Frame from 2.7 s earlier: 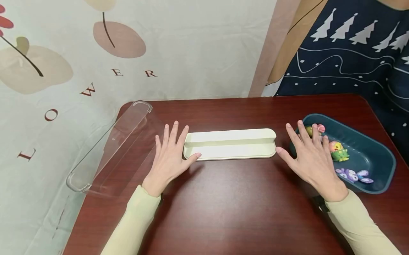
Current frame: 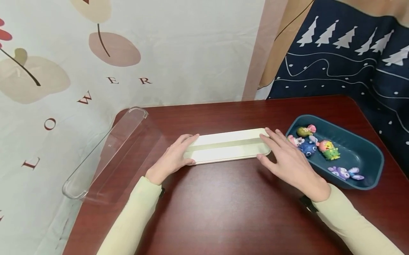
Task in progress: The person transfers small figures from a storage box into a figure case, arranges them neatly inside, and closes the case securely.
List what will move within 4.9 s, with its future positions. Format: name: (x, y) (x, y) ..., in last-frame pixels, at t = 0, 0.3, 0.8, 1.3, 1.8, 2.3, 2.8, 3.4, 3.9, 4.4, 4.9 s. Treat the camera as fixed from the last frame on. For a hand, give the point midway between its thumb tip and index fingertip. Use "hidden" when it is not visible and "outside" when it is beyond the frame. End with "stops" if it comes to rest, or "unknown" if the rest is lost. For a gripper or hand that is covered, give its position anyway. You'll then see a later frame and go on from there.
blue Stitch figure: (308, 147) (308, 147) (308, 147) (308, 147) (308, 147) (308, 147) (313, 148) (320, 144) (314, 143) (290, 148) (262, 152)
right hand: (254, 147) (273, 147) (302, 143) (311, 140) (306, 143) (302, 146) (306, 145) (313, 141) (308, 140) (286, 146) (259, 151)

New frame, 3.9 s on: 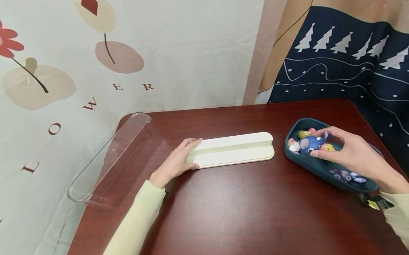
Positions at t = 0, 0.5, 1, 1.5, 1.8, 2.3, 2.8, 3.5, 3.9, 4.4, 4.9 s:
blue Stitch figure: (311, 144) (288, 148) (262, 152) (234, 157) (224, 156) (212, 157) (206, 158) stops
right hand: (308, 143) (286, 148) (260, 153) (230, 157) (219, 158) (207, 158) (201, 160) (198, 160) (198, 157) (211, 154) (236, 150)

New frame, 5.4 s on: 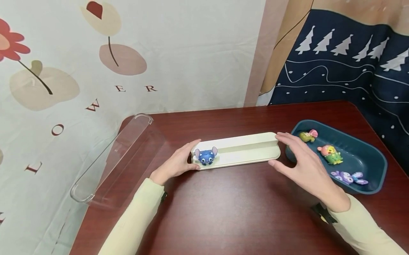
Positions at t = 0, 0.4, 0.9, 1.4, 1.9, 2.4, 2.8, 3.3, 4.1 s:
right hand: (267, 150) (298, 143) (328, 139) (341, 140) (335, 141) (331, 146) (329, 148) (327, 150) (328, 146)

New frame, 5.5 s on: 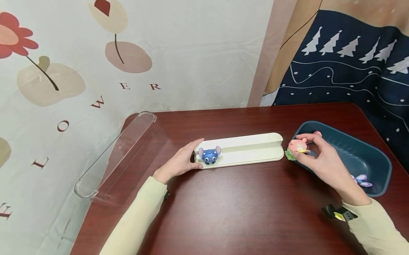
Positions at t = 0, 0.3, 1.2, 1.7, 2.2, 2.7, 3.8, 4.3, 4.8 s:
pink, yellow and green bear figure: (297, 149) (280, 149) (250, 152) (237, 154) (230, 154) stops
right hand: (290, 144) (274, 147) (242, 151) (230, 154) (224, 157) (223, 157) (224, 155) (232, 153) (259, 153)

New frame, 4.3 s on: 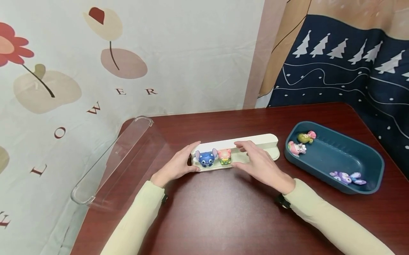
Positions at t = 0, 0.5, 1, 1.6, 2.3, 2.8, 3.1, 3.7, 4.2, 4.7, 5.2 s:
purple rabbit figure: (345, 178) (345, 178) (345, 178) (345, 178) (345, 178) (345, 178) (345, 178) (346, 178) (343, 177) (342, 167) (340, 161)
right hand: (228, 155) (254, 154) (291, 150) (332, 147) (340, 159) (337, 167) (336, 172) (337, 177) (336, 177) (333, 168) (326, 160)

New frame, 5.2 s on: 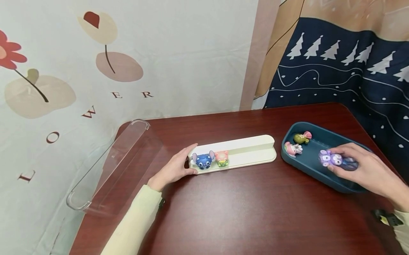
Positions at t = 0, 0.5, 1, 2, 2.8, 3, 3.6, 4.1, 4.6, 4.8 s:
purple rabbit figure: (335, 159) (319, 154) (297, 152) (261, 151) (243, 153) (240, 153) (237, 155) stops
right hand: (322, 160) (311, 155) (288, 152) (255, 146) (237, 153) (234, 153) stops

